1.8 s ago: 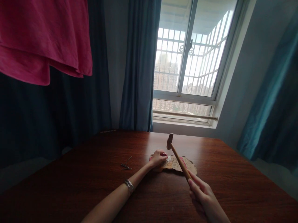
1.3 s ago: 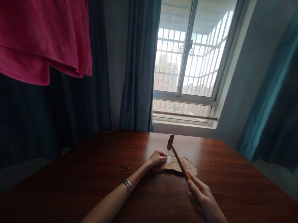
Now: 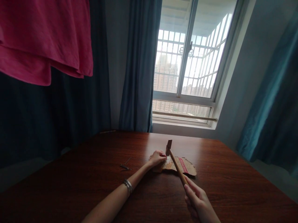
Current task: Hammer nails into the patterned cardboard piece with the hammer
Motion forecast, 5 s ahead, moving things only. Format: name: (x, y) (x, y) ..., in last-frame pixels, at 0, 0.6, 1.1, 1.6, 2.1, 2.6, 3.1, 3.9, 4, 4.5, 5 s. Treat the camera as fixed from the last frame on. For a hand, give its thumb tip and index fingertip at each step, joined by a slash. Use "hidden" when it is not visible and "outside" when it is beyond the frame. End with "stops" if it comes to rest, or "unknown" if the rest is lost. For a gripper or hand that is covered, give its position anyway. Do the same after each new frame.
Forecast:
wooden-handled hammer: (176, 165) (177, 163) (177, 161) (177, 165) (177, 165) (197, 170) (205, 174) (217, 178) (217, 178) (215, 178) (218, 181)
right hand: (186, 182)/(182, 175) (186, 183)/(183, 174) (186, 181)/(183, 173) (185, 182)/(182, 174) (186, 182)/(183, 174) (202, 188)/(203, 181) unknown

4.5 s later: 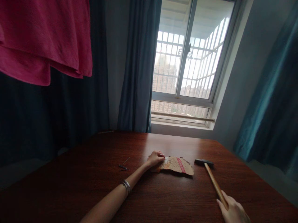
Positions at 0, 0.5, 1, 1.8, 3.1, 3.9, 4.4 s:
small metal nail: (126, 160) (126, 160) (126, 160) hidden (169, 158) (174, 158) (168, 153)
left hand: (164, 158)/(165, 159) (164, 158)/(165, 159) (165, 158)/(165, 158) (141, 156)/(141, 154) (169, 161)/(168, 162) (157, 146)/(159, 146) (157, 149)/(159, 148)
right hand: (222, 199)/(220, 194) (217, 190)/(218, 179) (176, 163)/(172, 161) (176, 165)/(173, 161) (174, 161)/(170, 160) (176, 159)/(174, 159) (170, 154)/(168, 154)

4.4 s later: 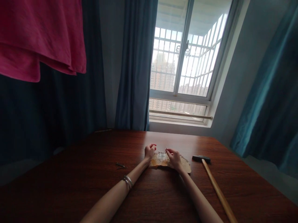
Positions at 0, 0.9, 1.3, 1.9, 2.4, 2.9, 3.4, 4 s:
wooden-handled hammer: (211, 177) (211, 177) (211, 177) (211, 177) (211, 177) (211, 177) (207, 172) (182, 161)
left hand: (155, 146)/(157, 145) (155, 147)/(157, 147) (160, 150)/(163, 148) (165, 154)/(165, 153) stops
right hand: (167, 151)/(165, 151) (165, 154)/(163, 155) (165, 156)/(163, 156) (165, 156)/(164, 157) (178, 157)/(176, 154) (214, 192)/(223, 191) (214, 193)/(214, 190) (191, 180)/(190, 173)

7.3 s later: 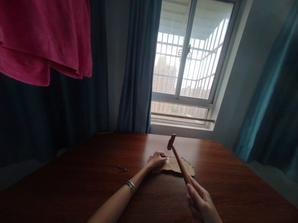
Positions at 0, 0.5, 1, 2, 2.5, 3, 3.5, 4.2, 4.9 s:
wooden-handled hammer: (179, 160) (178, 163) (179, 160) (181, 162) (178, 163) (180, 160) (179, 166) (178, 166) (217, 175)
right hand: (188, 184)/(185, 176) (186, 187)/(183, 178) (187, 185)/(184, 176) (190, 183)/(187, 175) (187, 185)/(184, 176) (189, 184)/(186, 175) (189, 189)/(185, 179) (187, 187)/(184, 178) (224, 196)/(226, 191)

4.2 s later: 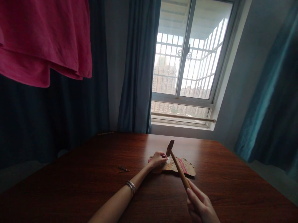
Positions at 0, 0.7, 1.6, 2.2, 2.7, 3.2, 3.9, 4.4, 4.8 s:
wooden-handled hammer: (178, 166) (218, 174) hidden hidden (216, 182) stops
left hand: (167, 158)/(167, 158) (167, 158)/(167, 158) (167, 158)/(167, 158) (167, 158)/(167, 158) (167, 158)/(167, 159) (167, 159)/(167, 159) (151, 155)/(151, 157) (128, 172)/(127, 174) (129, 171)/(127, 174)
right hand: (188, 187)/(184, 178) (225, 195)/(226, 190) unknown

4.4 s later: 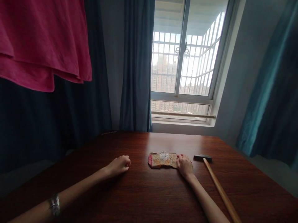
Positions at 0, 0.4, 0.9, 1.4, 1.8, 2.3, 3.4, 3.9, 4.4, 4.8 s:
small metal nail: hidden hidden hidden (162, 162) (162, 165) (171, 148) (167, 153) stops
left hand: (128, 167)/(128, 169) (130, 165)/(128, 169) (133, 164)/(132, 167) (158, 168)/(160, 168) (161, 172)/(160, 176) (159, 146)/(158, 143) (161, 145)/(162, 145) (165, 150)/(165, 147) (168, 153)/(167, 152) (168, 153)/(167, 152)
right hand: (179, 159)/(178, 156) (179, 159)/(177, 156) (179, 159)/(178, 157) (164, 160)/(163, 163) (161, 163)/(162, 168) (170, 150)/(168, 151) (168, 152)/(166, 154) (168, 155)/(166, 155) stops

